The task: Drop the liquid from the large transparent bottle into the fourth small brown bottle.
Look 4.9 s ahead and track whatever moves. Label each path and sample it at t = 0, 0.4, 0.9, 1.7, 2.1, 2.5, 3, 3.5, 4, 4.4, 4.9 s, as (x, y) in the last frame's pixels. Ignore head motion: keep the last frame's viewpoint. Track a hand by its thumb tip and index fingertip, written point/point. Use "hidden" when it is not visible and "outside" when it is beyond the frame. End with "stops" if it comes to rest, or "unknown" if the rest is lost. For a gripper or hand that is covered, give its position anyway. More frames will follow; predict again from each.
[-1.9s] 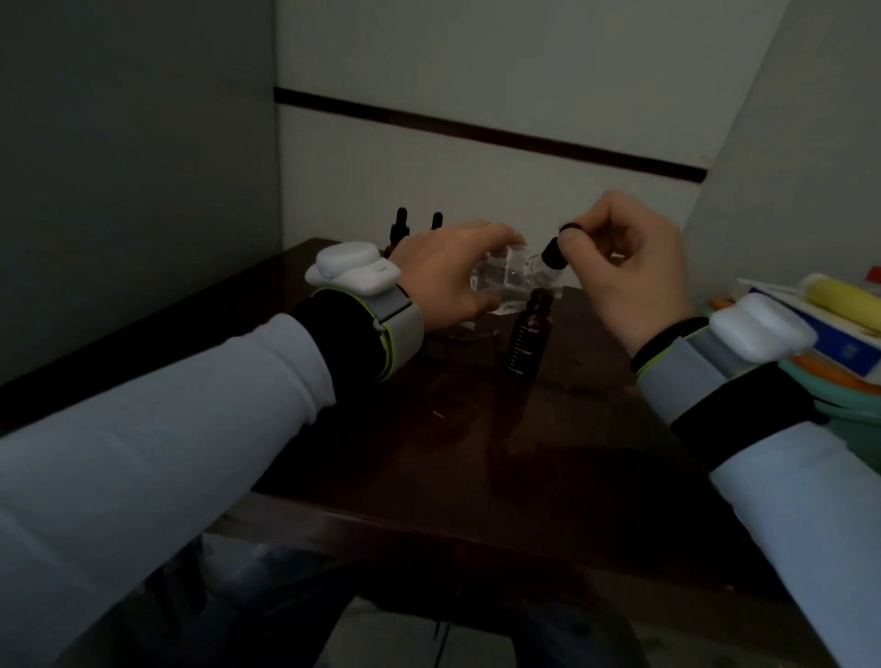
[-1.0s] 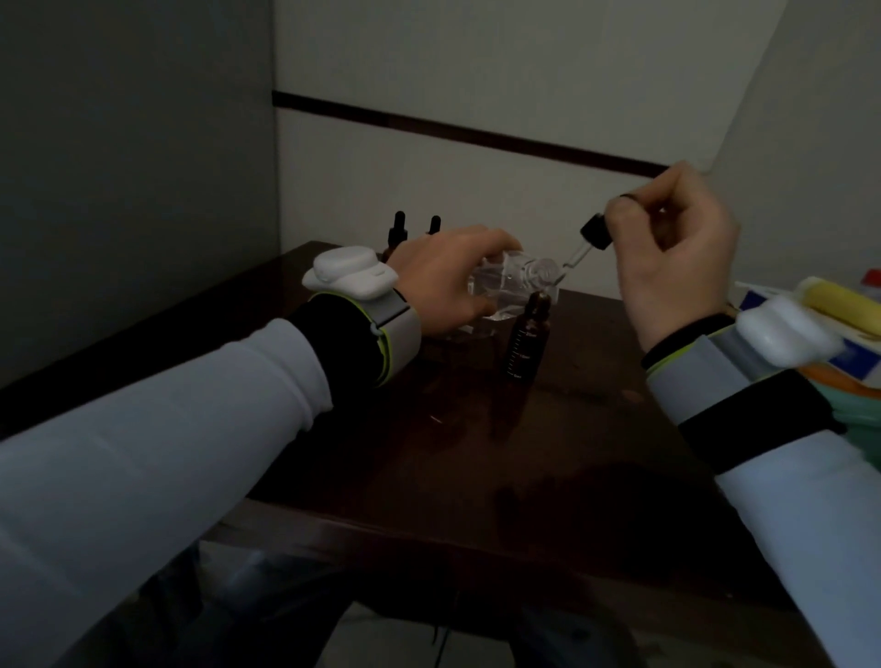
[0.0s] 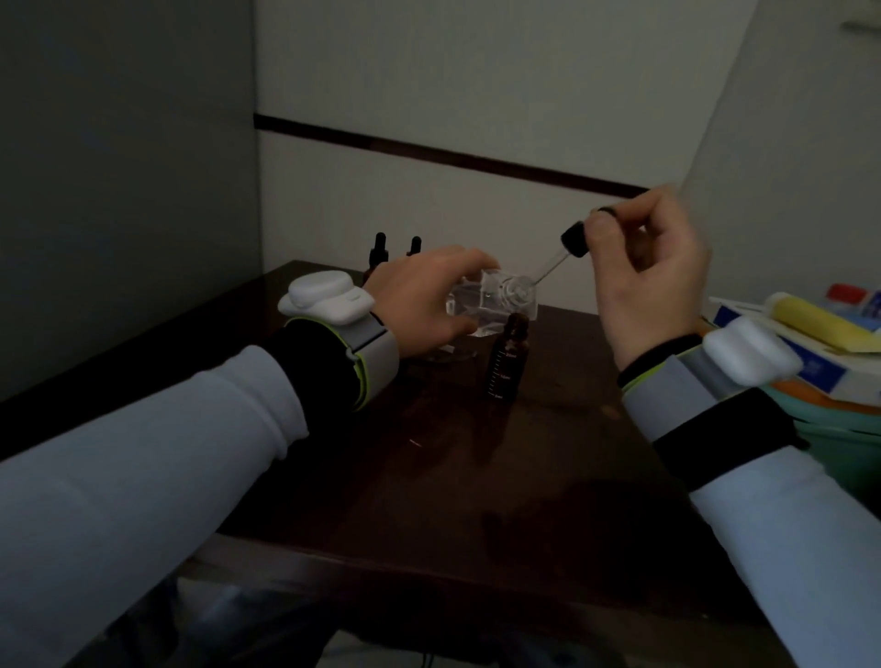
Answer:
large transparent bottle: (485, 302) (481, 301) (482, 304) (481, 304) (480, 303) (481, 303) (480, 298) (513, 290) (507, 295) (527, 267) (527, 267)
glass dropper with black cap: (574, 241) (534, 268) (539, 268) (562, 263) (558, 259) (572, 240) (530, 271) (535, 266) (572, 247) (549, 267) (575, 220)
small brown bottle: (507, 362) (507, 362) (507, 362) (507, 362) (507, 362) (507, 362) (507, 362) (507, 362) (507, 362) (507, 362) (501, 311)
left hand: (480, 317)/(497, 263) (482, 319)/(495, 259) (483, 317)/(496, 258) (478, 319)/(494, 260) (478, 317)/(494, 260) (481, 317)/(495, 257) (485, 316)/(498, 255) (490, 326)/(498, 262) (481, 305)/(476, 240) (495, 282)/(508, 262) (510, 338)/(516, 308)
right hand: (594, 206)/(610, 220) (538, 240)/(553, 257) (547, 240)/(562, 256) (576, 225)/(593, 244) (570, 222)/(585, 240) (593, 207)/(607, 218) (537, 242)/(554, 259) (537, 243)/(557, 259) (579, 215)/(601, 228) (551, 239)/(567, 249) (591, 195)/(604, 204)

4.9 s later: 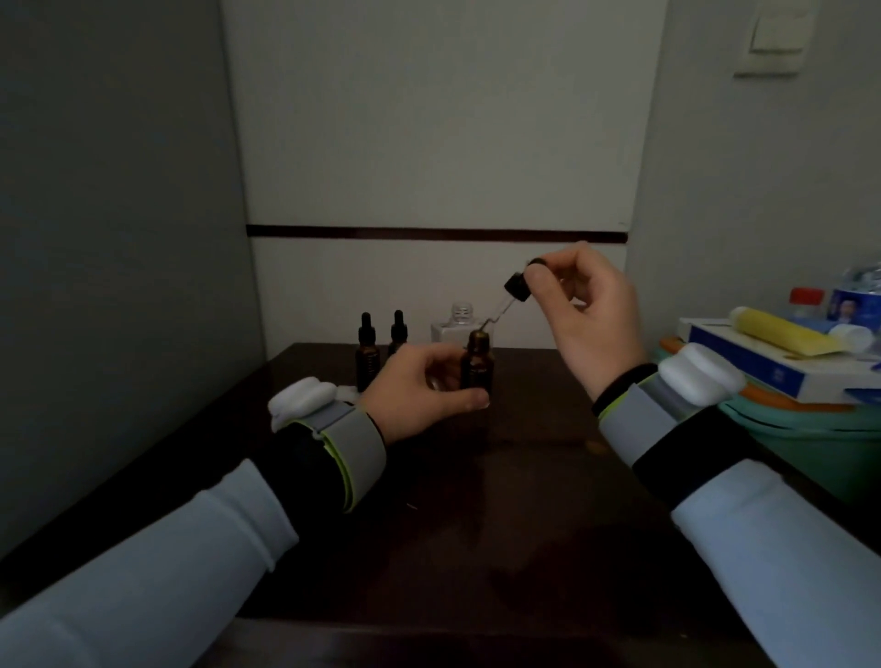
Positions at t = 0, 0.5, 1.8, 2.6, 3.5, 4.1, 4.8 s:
large transparent bottle: (456, 339) (456, 339) (456, 339) (464, 368) (455, 351) (462, 369) (454, 371)
glass dropper with black cap: (518, 288) (531, 264) (501, 327) (528, 285) (499, 315) (534, 279) (512, 326)
small brown bottle: (476, 369) (476, 343) (497, 416) stops
left hand: (487, 394)/(489, 365) (481, 360)/(476, 322) (504, 438)/(495, 411) (485, 382)/(464, 345) (478, 370)/(466, 320) (475, 381)/(460, 336) (472, 380)/(456, 336)
right hand: (529, 265)/(537, 274) (547, 242)/(549, 237) (494, 299)/(503, 306) (542, 260)/(546, 262) (503, 296)/(516, 308) (549, 256)/(554, 264) (514, 293)/(527, 308)

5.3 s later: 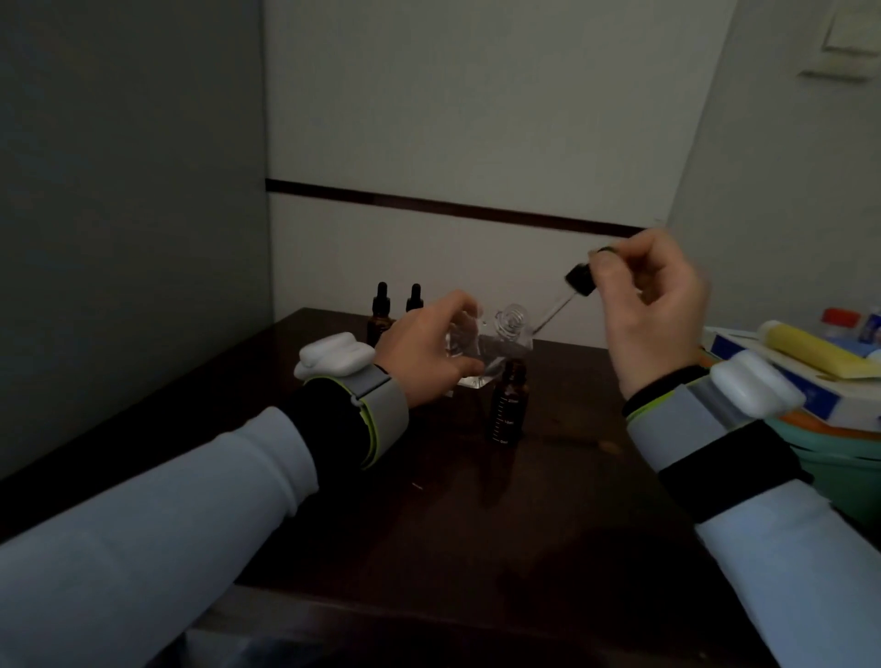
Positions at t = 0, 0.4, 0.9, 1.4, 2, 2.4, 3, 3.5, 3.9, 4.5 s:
glass dropper with black cap: (581, 281) (526, 301) (532, 307) (534, 306) (547, 306) (540, 314) (546, 308) (536, 297) (528, 307) (532, 309)
right hand: (597, 247)/(606, 262) (535, 279)/(545, 286) (533, 283)/(550, 296) (537, 279)/(551, 293) (554, 274)/(567, 288) (545, 280)/(558, 294) (552, 274)/(564, 289) (546, 273)/(556, 280) (534, 281)/(546, 295) (533, 283)/(545, 298)

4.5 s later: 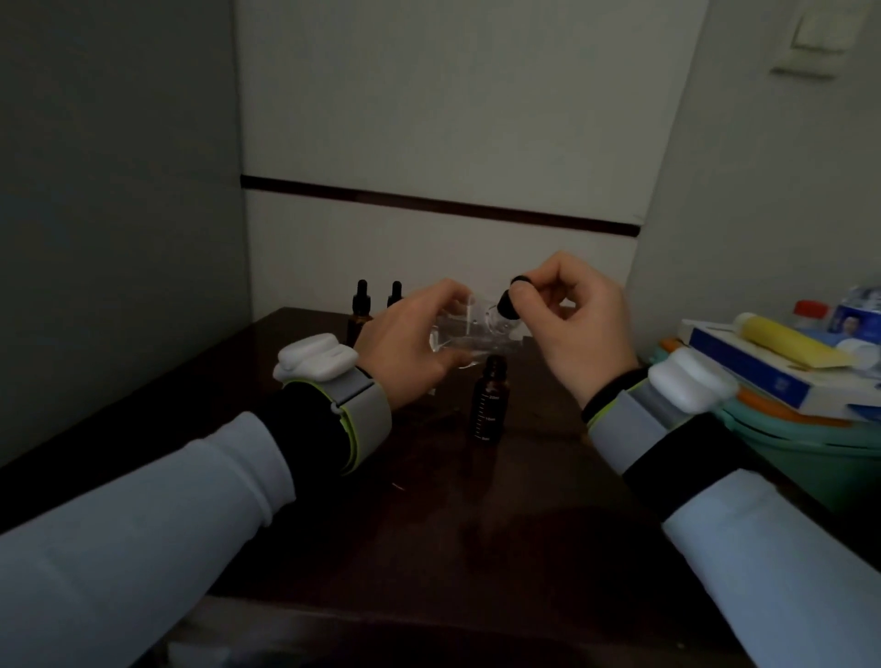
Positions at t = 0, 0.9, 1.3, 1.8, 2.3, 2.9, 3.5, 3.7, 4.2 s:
large transparent bottle: (469, 328) (466, 336) (467, 335) (465, 332) (469, 316) (467, 317) (466, 348) (461, 347) (457, 341)
glass dropper with black cap: (511, 304) (526, 300) (521, 304) (555, 269) (514, 293) (509, 300) (559, 276) (534, 290) (498, 350)
left hand: (471, 351)/(471, 298) (461, 354)/(460, 303) (462, 354)/(461, 303) (461, 349)/(461, 302) (469, 334)/(468, 287) (469, 337)/(469, 290) (476, 355)/(460, 305) (470, 349)/(447, 300) (494, 362)/(495, 348)
right hand: (511, 279)/(523, 293) (533, 266)/(546, 283) (526, 275)/(539, 290) (576, 240)/(588, 253) (524, 267)/(533, 280) (515, 276)/(530, 288) (574, 244)/(574, 254) (541, 258)/(550, 269) (486, 328)/(494, 329)

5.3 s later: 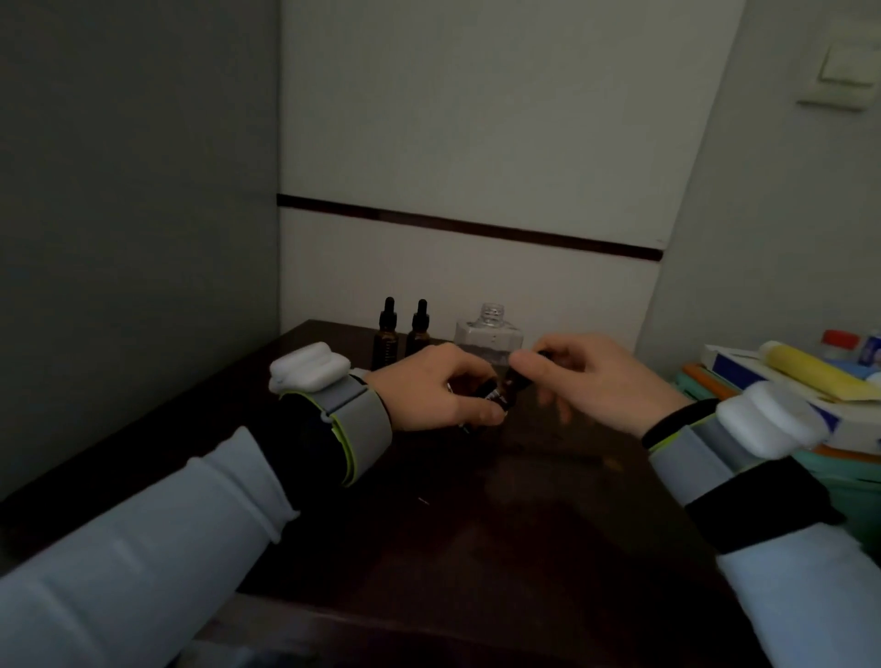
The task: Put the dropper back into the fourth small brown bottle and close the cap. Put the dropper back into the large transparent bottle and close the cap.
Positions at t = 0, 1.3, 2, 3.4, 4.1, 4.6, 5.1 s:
large transparent bottle: (487, 350) (487, 350) (487, 350) (484, 365) (483, 366) (488, 367) (494, 371)
glass dropper with black cap: (519, 376) (443, 312) stops
small brown bottle: (487, 402) (443, 353) stops
white pump head with tube: hidden (369, 386) (460, 252) (495, 297) (492, 298) (498, 300) (503, 306)
left hand: (504, 407)/(506, 398) (361, 394)/(368, 363) (461, 266)/(447, 251) (471, 351)/(479, 310) (474, 355)/(479, 316) (478, 355)/(481, 315) (484, 358)/(486, 319)
right hand: (510, 351)/(515, 369) (443, 320)/(442, 318) (447, 265)/(439, 268) (482, 308)/(498, 312) (514, 265)/(503, 271) (544, 273)/(531, 269) (581, 254)/(546, 273)

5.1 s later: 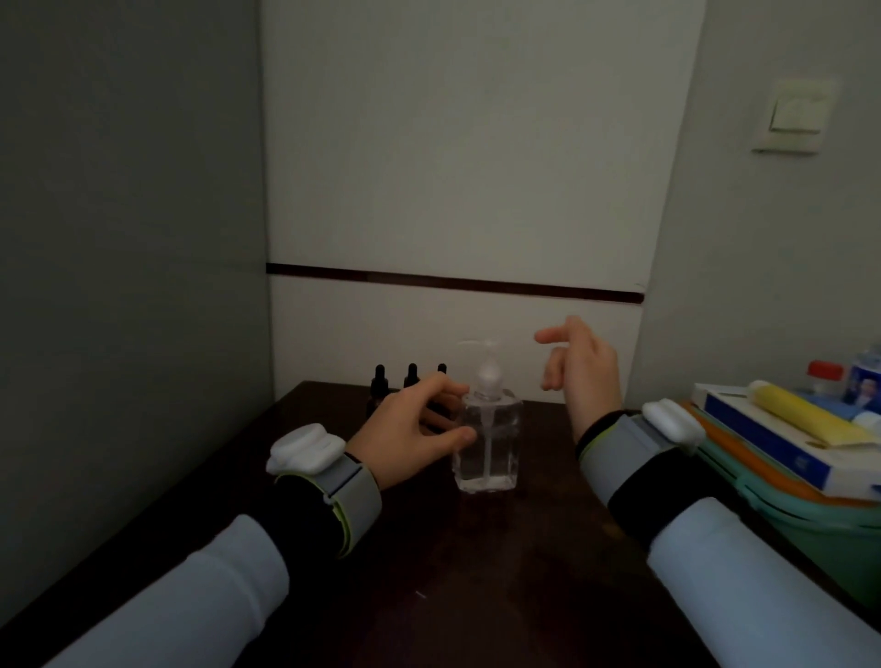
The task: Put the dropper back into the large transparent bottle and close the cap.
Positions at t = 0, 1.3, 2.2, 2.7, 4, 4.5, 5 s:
large transparent bottle: (486, 442) (499, 403) (492, 424) stops
glass dropper with black cap: (442, 369) (442, 369) (442, 369) (442, 369) (438, 392) stops
white pump head with tube: (490, 375) (502, 350) hidden hidden hidden hidden hidden
small brown bottle with black dropper cap: (412, 376) (412, 376) (404, 406) (407, 407) stops
small brown bottle with black dropper cap: (379, 387) (379, 387) (378, 403) stops
left hand: (474, 428)/(474, 388) (369, 361)/(367, 344) (390, 417)/(384, 386) (392, 419)/(385, 388) (391, 427)/(387, 387) stops
right hand: (561, 318)/(530, 338) (485, 345)/(497, 337) (414, 364)/(404, 363) (405, 370)/(404, 365) (419, 376)/(430, 372) (458, 388)/(451, 362) (461, 382)/(455, 364)

